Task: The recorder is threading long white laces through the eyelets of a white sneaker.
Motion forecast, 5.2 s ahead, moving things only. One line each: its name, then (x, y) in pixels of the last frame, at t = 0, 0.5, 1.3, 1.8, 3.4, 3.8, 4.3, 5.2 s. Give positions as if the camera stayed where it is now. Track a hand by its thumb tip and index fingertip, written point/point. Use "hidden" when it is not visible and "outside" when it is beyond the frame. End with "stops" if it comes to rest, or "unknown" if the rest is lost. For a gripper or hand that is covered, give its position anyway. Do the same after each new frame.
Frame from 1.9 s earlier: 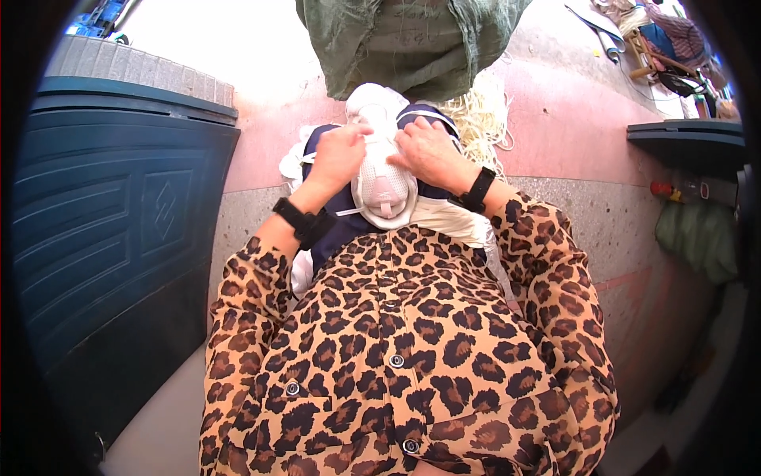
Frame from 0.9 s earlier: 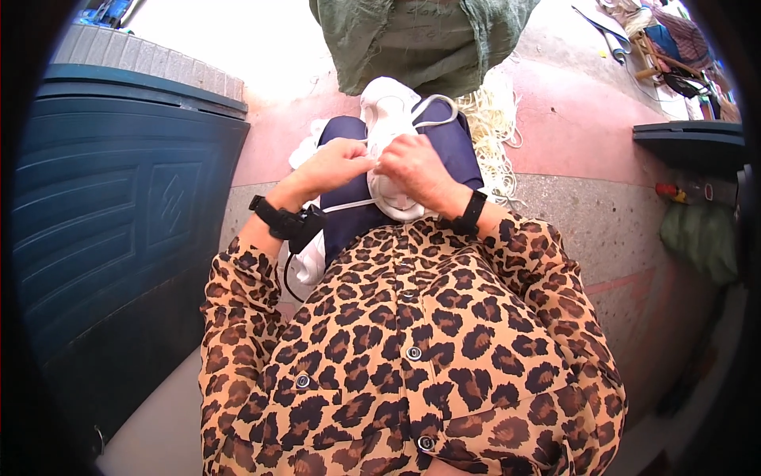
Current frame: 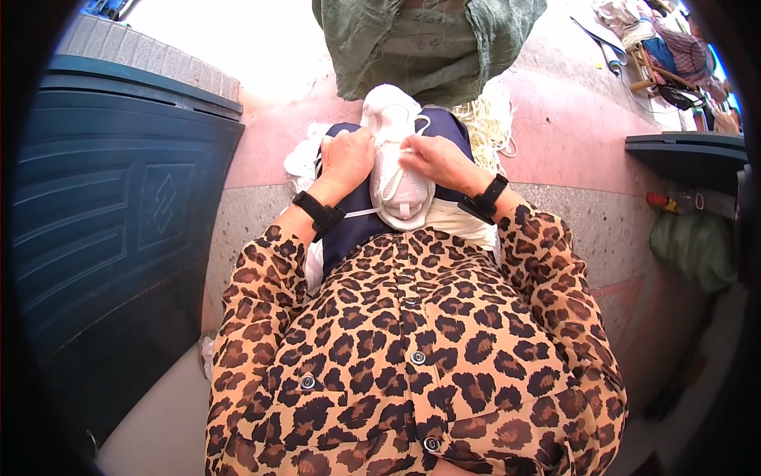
long white shoelace: (394, 144) (443, 124) (384, 141) (444, 125) (572, 181) (568, 219) (570, 219) (570, 229)
left hand: (372, 140)/(366, 143) (381, 159)/(371, 148) (378, 157)/(375, 153) (458, 186)/(457, 181) (411, 140)/(403, 135) (413, 138)/(411, 133) (418, 145)/(413, 133) (412, 145)/(408, 131)
right hand: (405, 155)/(411, 148) (471, 100)/(473, 112) (394, 164)/(400, 164) (450, 138)/(441, 147) unknown

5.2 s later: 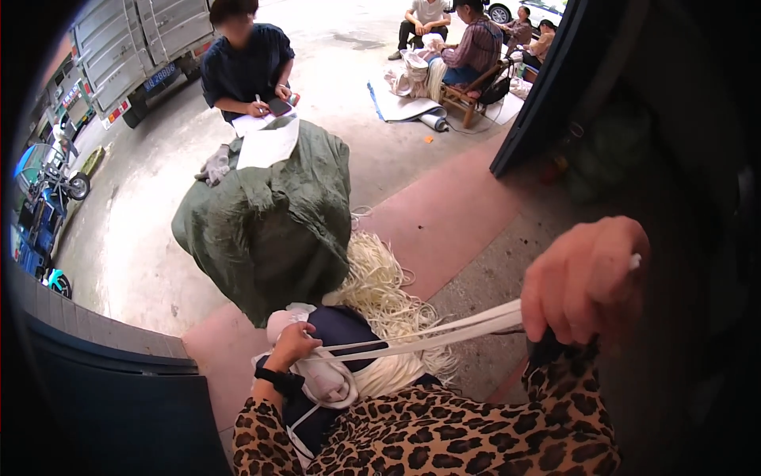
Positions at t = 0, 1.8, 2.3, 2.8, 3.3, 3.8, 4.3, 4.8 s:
long white shoelace: (428, 337) (256, 290) (271, 376) (286, 376) (302, 351) (305, 354) stops
left hand: (320, 344)/(312, 334) (300, 372)/(303, 369) (148, 372)/(143, 368) (154, 418)/(151, 403) (282, 369)/(281, 366) (292, 371)/(292, 372) (303, 372)/(293, 369) (300, 373)/(297, 370)
right hand: (605, 294)/(575, 304) (122, 0)/(122, 20) (378, 31)/(371, 43) (424, 217)/(415, 212) (328, 337)/(330, 336) (326, 344)/(324, 343) stops

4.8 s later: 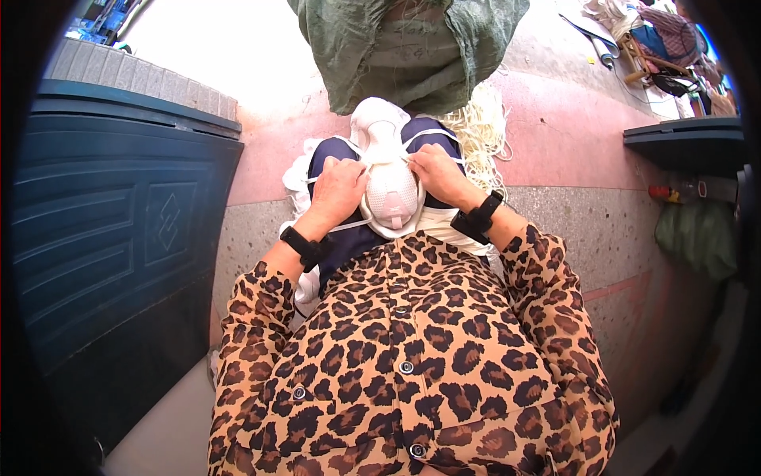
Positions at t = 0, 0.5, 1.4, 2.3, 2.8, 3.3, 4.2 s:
long white shoelace: (385, 162) (400, 147) (427, 159) (364, 154) (515, 146) (487, 99) (521, 76)
left hand: (365, 176)/(362, 171) (387, 155)/(384, 148) (379, 163)/(373, 161) (354, 140)/(356, 138) (375, 145)/(377, 144) (407, 144)/(400, 145) (395, 153)/(390, 150)
right hand: (413, 166)/(412, 164) (409, 178)/(407, 173) (603, 106)/(596, 104) (378, 177)/(379, 177) unknown

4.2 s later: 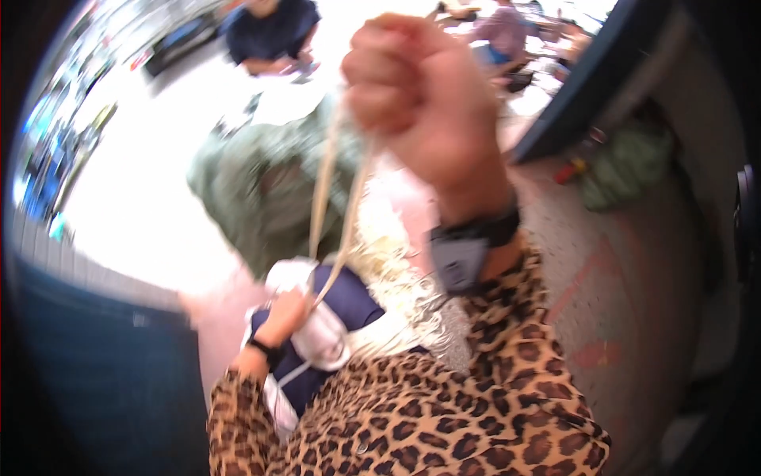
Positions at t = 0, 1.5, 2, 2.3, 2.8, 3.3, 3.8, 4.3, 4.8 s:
long white shoelace: (345, 214) (325, 243) (292, 327) (298, 320) (306, 315) (305, 318) (306, 315) (306, 317) (316, 307)
left hand: (310, 304)/(305, 302) (321, 324)/(325, 315) (139, 378)/(149, 380) (171, 350)/(183, 355) (288, 331)/(291, 330) (287, 338)/(288, 336) (294, 332)/(292, 335) (302, 341)/(294, 339) (310, 312)/(302, 312)
right hand: (392, 12)/(431, 60) outside/(460, 26) (532, 183)/(533, 188) (471, 186)/(467, 188) (334, 304)/(335, 304) (333, 307)/(337, 309) (329, 308)/(334, 305) (333, 315)/(337, 310) (332, 314)/(328, 311)

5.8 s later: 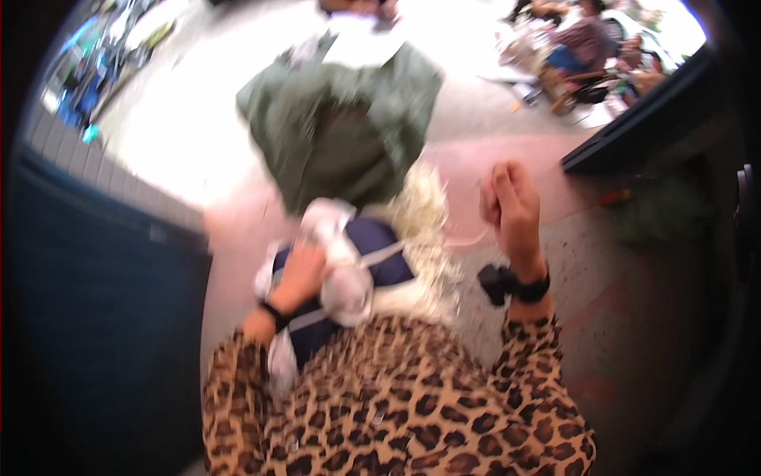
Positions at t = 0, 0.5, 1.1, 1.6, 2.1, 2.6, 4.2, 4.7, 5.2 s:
long white shoelace: (386, 252) (343, 267) (327, 273) (318, 275) (420, 243) (427, 242) (344, 267) stops
left hand: (330, 266)/(323, 264) (327, 300)/(321, 300) (298, 292)/(297, 281) (291, 289)/(287, 287) (308, 274)/(309, 272) (339, 273)/(338, 273) (334, 280)/(328, 281) (338, 278)/(336, 281) (339, 279)/(335, 267)
right hand: (500, 171)/(492, 179) (369, 275)/(372, 273) (338, 284)/(343, 282) (339, 286)/(339, 282) (639, 145)/(642, 162) (596, 160)/(592, 167) (359, 277)/(356, 263) stops

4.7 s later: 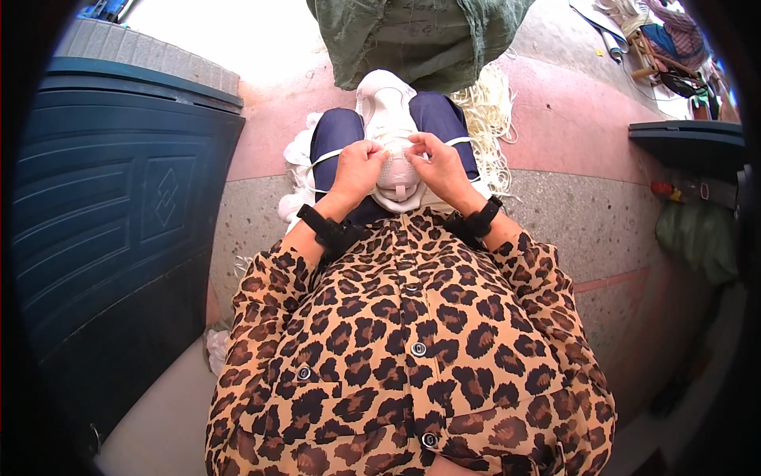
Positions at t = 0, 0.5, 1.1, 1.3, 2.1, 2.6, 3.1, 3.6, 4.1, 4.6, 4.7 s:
long white shoelace: (394, 143) (396, 142) (405, 131) (378, 68) (391, 144) (390, 139) (330, 144) (347, 165) (392, 152) (396, 145) (396, 144)
left hand: (385, 153)/(381, 156) (386, 154)/(384, 140) (412, 106)/(403, 119) outside (377, 161)/(379, 152) (379, 164)/(375, 156) (235, 143)/(245, 140) (198, 181)/(202, 188) (312, 147)/(312, 139) (376, 153)/(376, 150) (378, 155)/(376, 151)
right hand: (411, 155)/(413, 139) (415, 159)/(412, 135) (440, 108)/(437, 106) (429, 136)/(429, 137) (404, 153)/(403, 151) (403, 145)/(395, 133) (388, 156)/(378, 135) (429, 155)/(416, 136) (563, 146)/(587, 150) (413, 163)/(412, 141) (412, 162)/(412, 141)

